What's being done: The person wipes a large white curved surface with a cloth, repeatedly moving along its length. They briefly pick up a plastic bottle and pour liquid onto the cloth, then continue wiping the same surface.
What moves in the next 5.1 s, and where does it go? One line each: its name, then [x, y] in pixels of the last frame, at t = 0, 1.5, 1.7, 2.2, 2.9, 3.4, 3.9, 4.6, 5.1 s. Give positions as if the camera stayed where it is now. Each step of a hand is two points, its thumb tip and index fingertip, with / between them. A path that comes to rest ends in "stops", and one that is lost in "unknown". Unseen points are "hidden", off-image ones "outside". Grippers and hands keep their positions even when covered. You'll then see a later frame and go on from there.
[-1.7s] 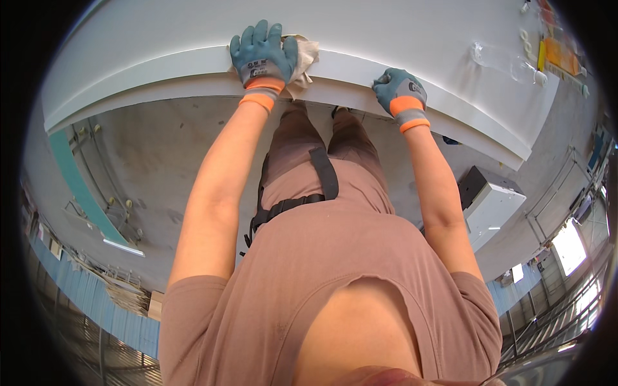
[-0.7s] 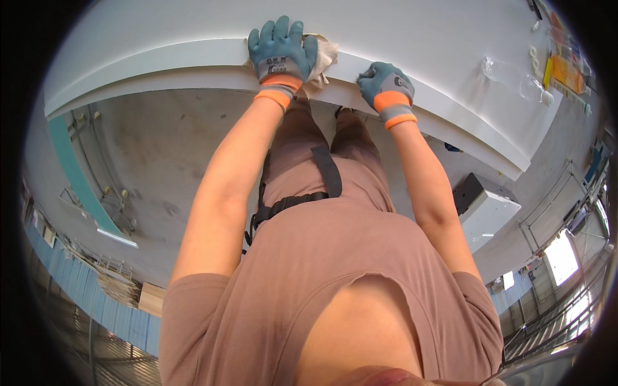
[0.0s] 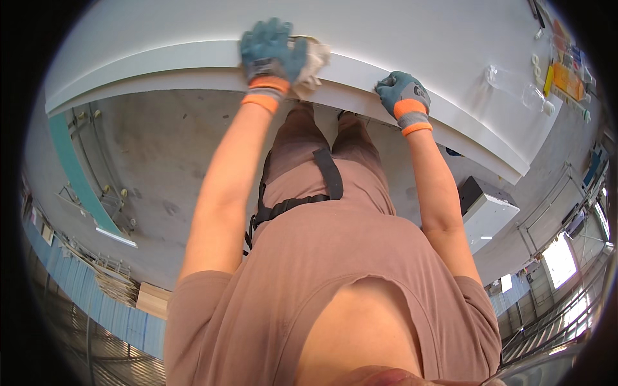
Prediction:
beige wiping cloth: [307, 62] [260, 55] [261, 57] [263, 55] [260, 56] [255, 57] [246, 59] [451, 116] [437, 120]
small metal scraper blade: [379, 85] [346, 78] [350, 80] [345, 77] [349, 80] [389, 81] hidden hidden hidden
left hand: [300, 40]/[286, 25] [252, 34]/[239, 24] [252, 35]/[239, 24] [253, 35]/[240, 24] [252, 35]/[238, 24] [248, 35]/[234, 26] [243, 35]/[227, 25] [479, 133]/[484, 119] [444, 107]/[447, 90]
right hand: [379, 87]/[385, 90] [347, 79]/[353, 81] [351, 82]/[356, 84] [347, 79]/[354, 82] [354, 79]/[360, 82] [385, 81]/[392, 86] [448, 95]/[445, 93] [496, 126]/[482, 122] [496, 124]/[483, 123]

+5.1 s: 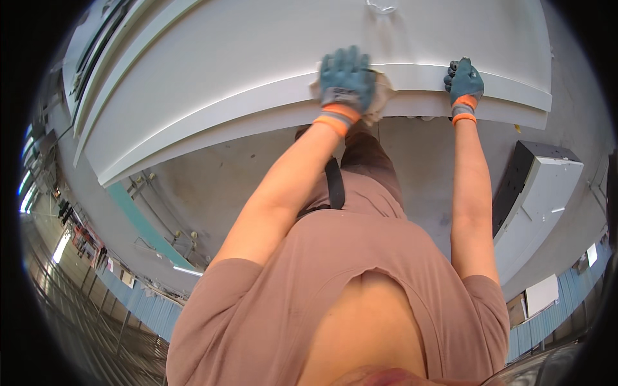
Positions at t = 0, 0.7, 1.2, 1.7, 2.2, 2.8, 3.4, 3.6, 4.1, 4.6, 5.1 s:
beige wiping cloth: [373, 92] [272, 99] [275, 99] [276, 97] [345, 88] [204, 121] [206, 118] [207, 117] [189, 129] [224, 117] [176, 130]
left hand: [370, 74]/[364, 55] [258, 81]/[251, 70] [260, 82]/[252, 71] [262, 79]/[257, 69] [343, 73]/[334, 54] [188, 112]/[181, 105] [193, 110]/[187, 104] [194, 109]/[186, 101] [175, 120]/[173, 116] [245, 93]/[242, 80] [157, 126]/[152, 126]
right hand: [463, 56]/[448, 64] [377, 75]/[385, 76] [381, 76]/[389, 79] [424, 36]/[432, 48] [431, 37]/[438, 48] [339, 71]/[349, 70] [270, 93]/[282, 94] [252, 83]/[262, 82] [270, 65]/[276, 66] [264, 67]/[270, 68] [263, 69]/[268, 70]

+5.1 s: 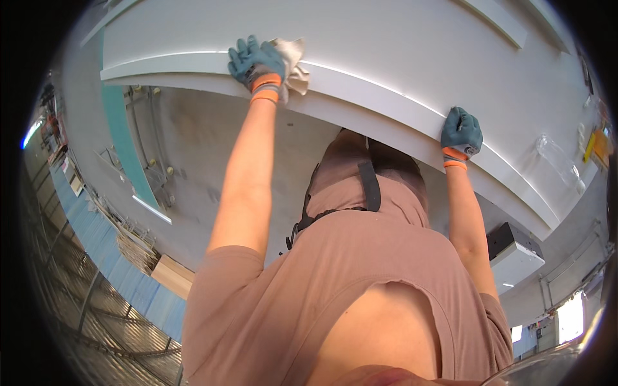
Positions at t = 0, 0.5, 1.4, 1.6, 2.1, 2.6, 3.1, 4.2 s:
beige wiping cloth: [288, 66] [378, 87] [376, 92] [302, 63] [290, 64] [274, 56] [248, 54] [221, 50]
left hand: [267, 43]/[253, 38] [367, 60]/[355, 46] [370, 68]/[365, 52] [287, 41]/[276, 33] [283, 40]/[270, 37] [258, 36]/[240, 31] [243, 37]/[231, 33] [219, 37]/[207, 30]
right hand: [456, 107]/[457, 110] [458, 108]/[458, 112] [459, 107]/[460, 110] [462, 111]/[462, 114] [462, 110]/[462, 114] [464, 114]/[466, 116] [358, 48]/[365, 34] [287, 38]/[299, 22]

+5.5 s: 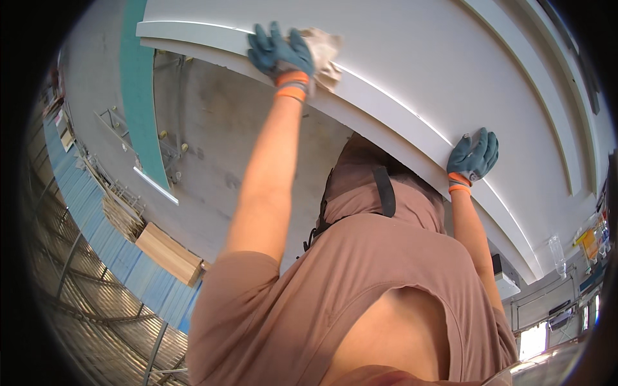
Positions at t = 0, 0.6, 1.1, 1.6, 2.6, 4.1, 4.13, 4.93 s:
beige wiping cloth: [319, 56] [375, 90] [310, 58] [325, 63] [292, 54] [193, 22] [190, 22] [192, 17]
small metal scraper blade: [466, 136] [465, 133] [464, 132] [468, 137] [352, 57] [357, 62] [357, 62] [273, 45]
left hand: [297, 32]/[276, 23] [367, 67]/[343, 46] [307, 33]/[274, 21] [319, 39]/[285, 28] [289, 36]/[274, 18] [175, 10]/[173, 11] stops
right hand: [467, 135]/[483, 130] [466, 131]/[482, 126] [466, 131]/[482, 127] [469, 134]/[483, 128] [351, 54]/[374, 46] [356, 59]/[377, 52] [356, 59]/[376, 52] [270, 47]/[281, 50]

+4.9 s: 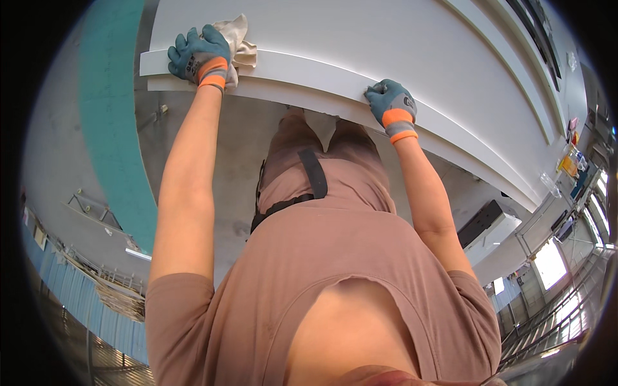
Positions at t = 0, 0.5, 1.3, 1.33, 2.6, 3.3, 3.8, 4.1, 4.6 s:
small metal scraper blade: [369, 90] [375, 92] [371, 91] [371, 92] [352, 83] [321, 71] [319, 67] [317, 67] [325, 71]
left hand: [209, 30]/[195, 31] [210, 29]/[195, 30] [210, 30]/[196, 30] [210, 30]/[196, 30] [212, 30]/[198, 30] [213, 30]/[198, 32] [219, 31]/[205, 31] [216, 28]/[200, 29] [219, 33]/[207, 34]
right hand: [369, 92]/[376, 94] [373, 95]/[378, 96] [372, 93]/[377, 95] [372, 93]/[377, 95] [350, 83]/[355, 86] [320, 72]/[326, 75] stops

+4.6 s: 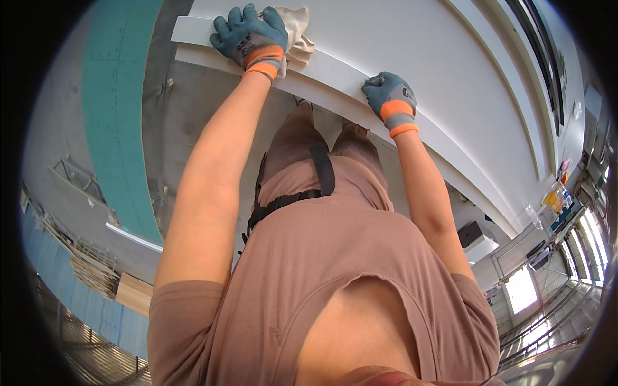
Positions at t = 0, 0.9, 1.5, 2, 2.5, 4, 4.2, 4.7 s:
small metal scraper blade: [366, 83] [339, 76] [324, 71] [334, 76] [352, 76] [337, 75] [341, 78] hidden
left hand: [274, 17]/[259, 14] [277, 18]/[262, 15] [278, 18]/[263, 15] [277, 19]/[262, 15] [277, 19]/[262, 15] [275, 18]/[262, 15] [275, 17]/[261, 14] [264, 9]/[247, 6]
right hand: [364, 84]/[368, 87] [344, 79]/[347, 81] [329, 73]/[333, 75] [333, 74]/[338, 76] [357, 78]/[360, 82] [342, 79]/[347, 80] [339, 80]/[345, 81] [358, 116]/[358, 117]

